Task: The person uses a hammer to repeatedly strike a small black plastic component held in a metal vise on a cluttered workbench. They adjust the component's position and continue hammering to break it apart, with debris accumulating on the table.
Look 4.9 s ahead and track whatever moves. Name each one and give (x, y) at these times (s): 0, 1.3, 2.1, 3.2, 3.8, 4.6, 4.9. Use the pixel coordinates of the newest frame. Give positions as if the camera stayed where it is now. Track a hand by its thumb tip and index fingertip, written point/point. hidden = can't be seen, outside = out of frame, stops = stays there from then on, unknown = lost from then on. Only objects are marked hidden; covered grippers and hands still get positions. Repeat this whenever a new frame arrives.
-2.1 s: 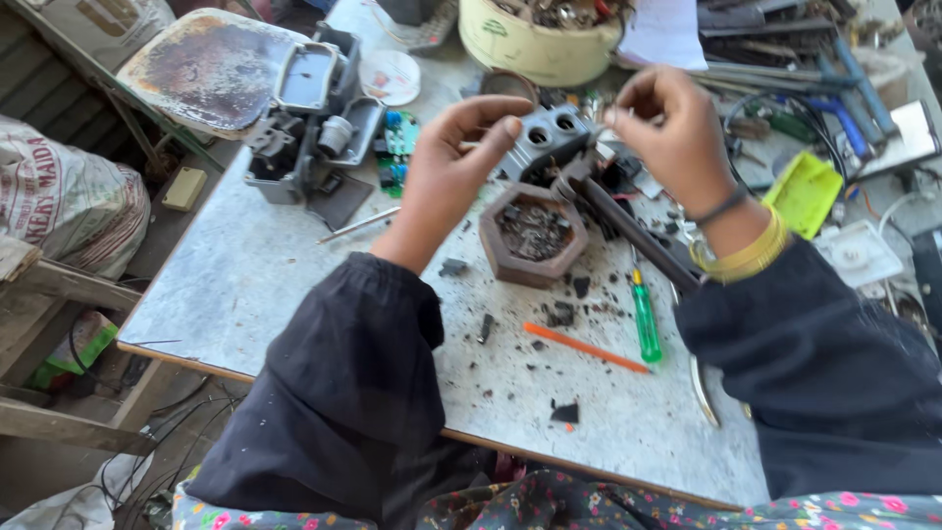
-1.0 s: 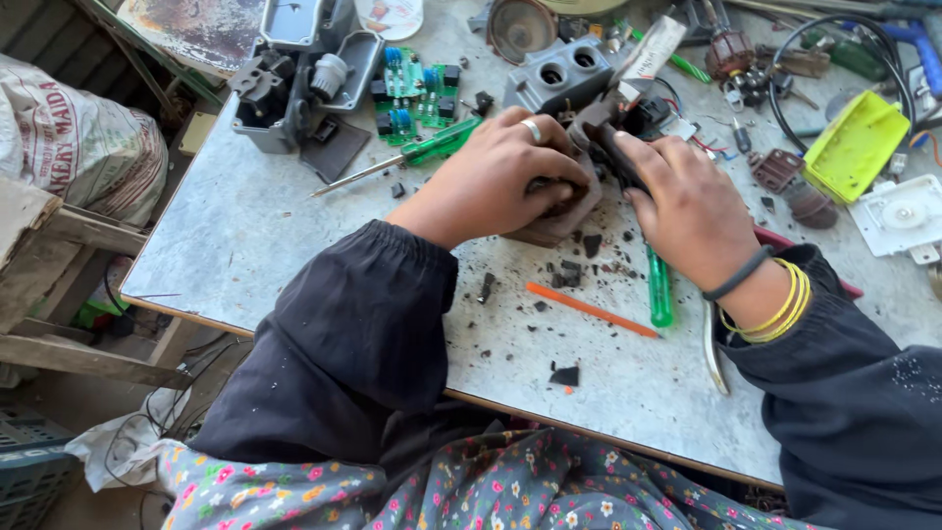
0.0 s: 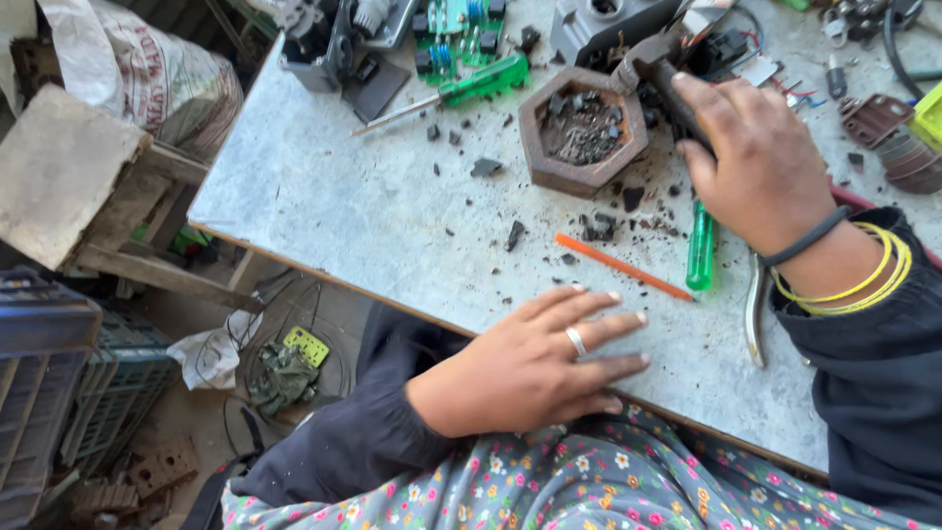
black plastic shard: hidden hidden (584, 208) hidden (457, 231) stops
small broken black plastic component: (598, 227) (598, 227) (598, 227) (550, 211) (557, 224) (572, 237) (581, 245)
left hand: (604, 405)/(633, 364) (563, 246)/(571, 224) (563, 208)/(583, 194) (530, 195)/(534, 190) (570, 233)/(561, 198) (592, 259)/(584, 221) (594, 270)/(597, 232)

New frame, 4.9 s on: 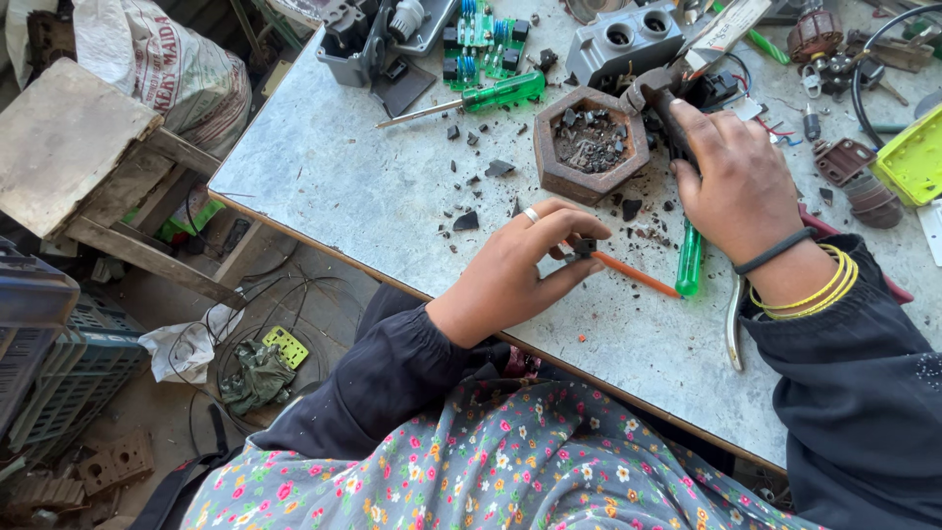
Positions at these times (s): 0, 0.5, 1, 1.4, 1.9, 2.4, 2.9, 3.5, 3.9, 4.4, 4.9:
large green-handled screwdriver: (468, 100) (468, 100) (468, 100) (468, 100) (468, 100) (468, 100) (468, 100) hidden hidden hidden (486, 87)
green circuit board with blue parts: (486, 32) (486, 32) (486, 32) (484, 28) (482, 22) (489, 30) (504, 16) stops
green circuit board with black relays: (483, 66) (483, 66) (483, 66) (483, 66) (483, 66) (483, 66) (483, 66) (531, 53) (532, 54) (530, 59) (518, 58)
small broken black plastic component: (584, 247) (408, 70) hidden hidden hidden hidden hidden hidden hidden hidden hidden
left hand: (596, 269)/(602, 233) (415, 79)/(423, 53) (548, 77)/(536, 60) (547, 58)/(539, 40) (478, 38)/(483, 22) (451, 55)/(467, 22) (484, 51)/(494, 14) (521, 100)/(514, 84) (512, 107)/(509, 98) (503, 63)/(527, 56) (495, 41)/(481, 47)

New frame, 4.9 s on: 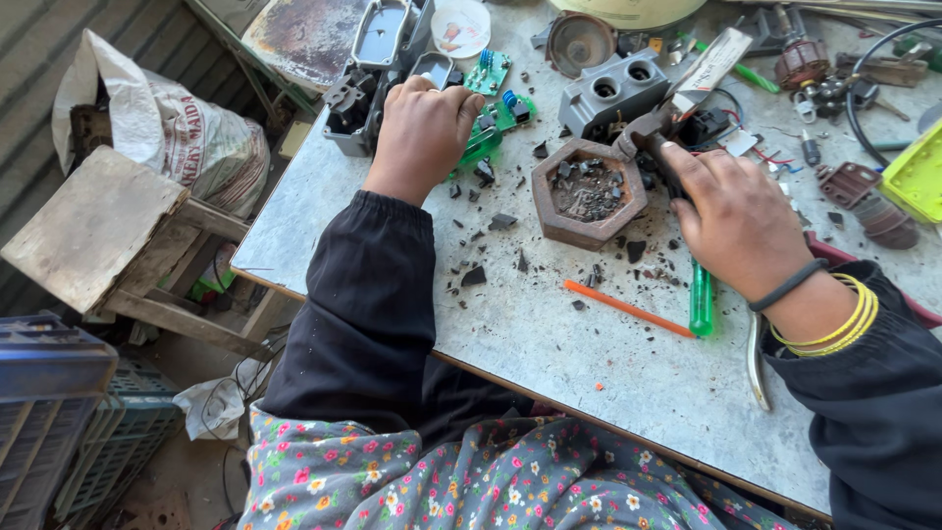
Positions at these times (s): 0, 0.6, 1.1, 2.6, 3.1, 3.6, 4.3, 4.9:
large green-handled screwdriver: (471, 153) (469, 149) (407, 175) stops
left hand: (483, 99)/(472, 104) (487, 150)/(485, 130) (500, 169)/(496, 149) (364, 132)/(341, 144) (382, 231)/(377, 222) (400, 246)/(409, 242) (413, 256)/(412, 246) (532, 187)/(525, 177)

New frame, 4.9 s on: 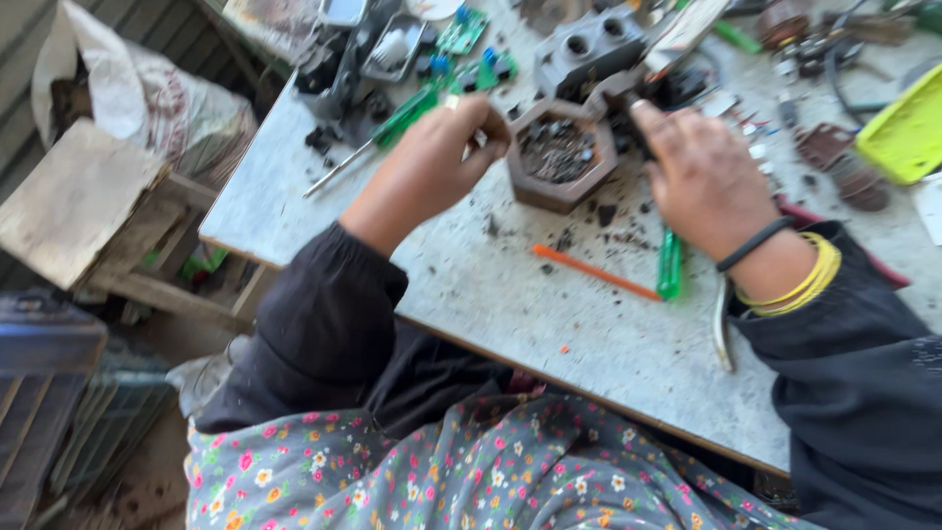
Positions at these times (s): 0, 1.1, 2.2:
hammer with dark handle: (630, 115) (708, 61) (846, 56)
black plastic block: hidden (651, 131) (731, 79)
right hand: (651, 171)/(640, 102) (713, 96)/(731, 33) (837, 15)/outside

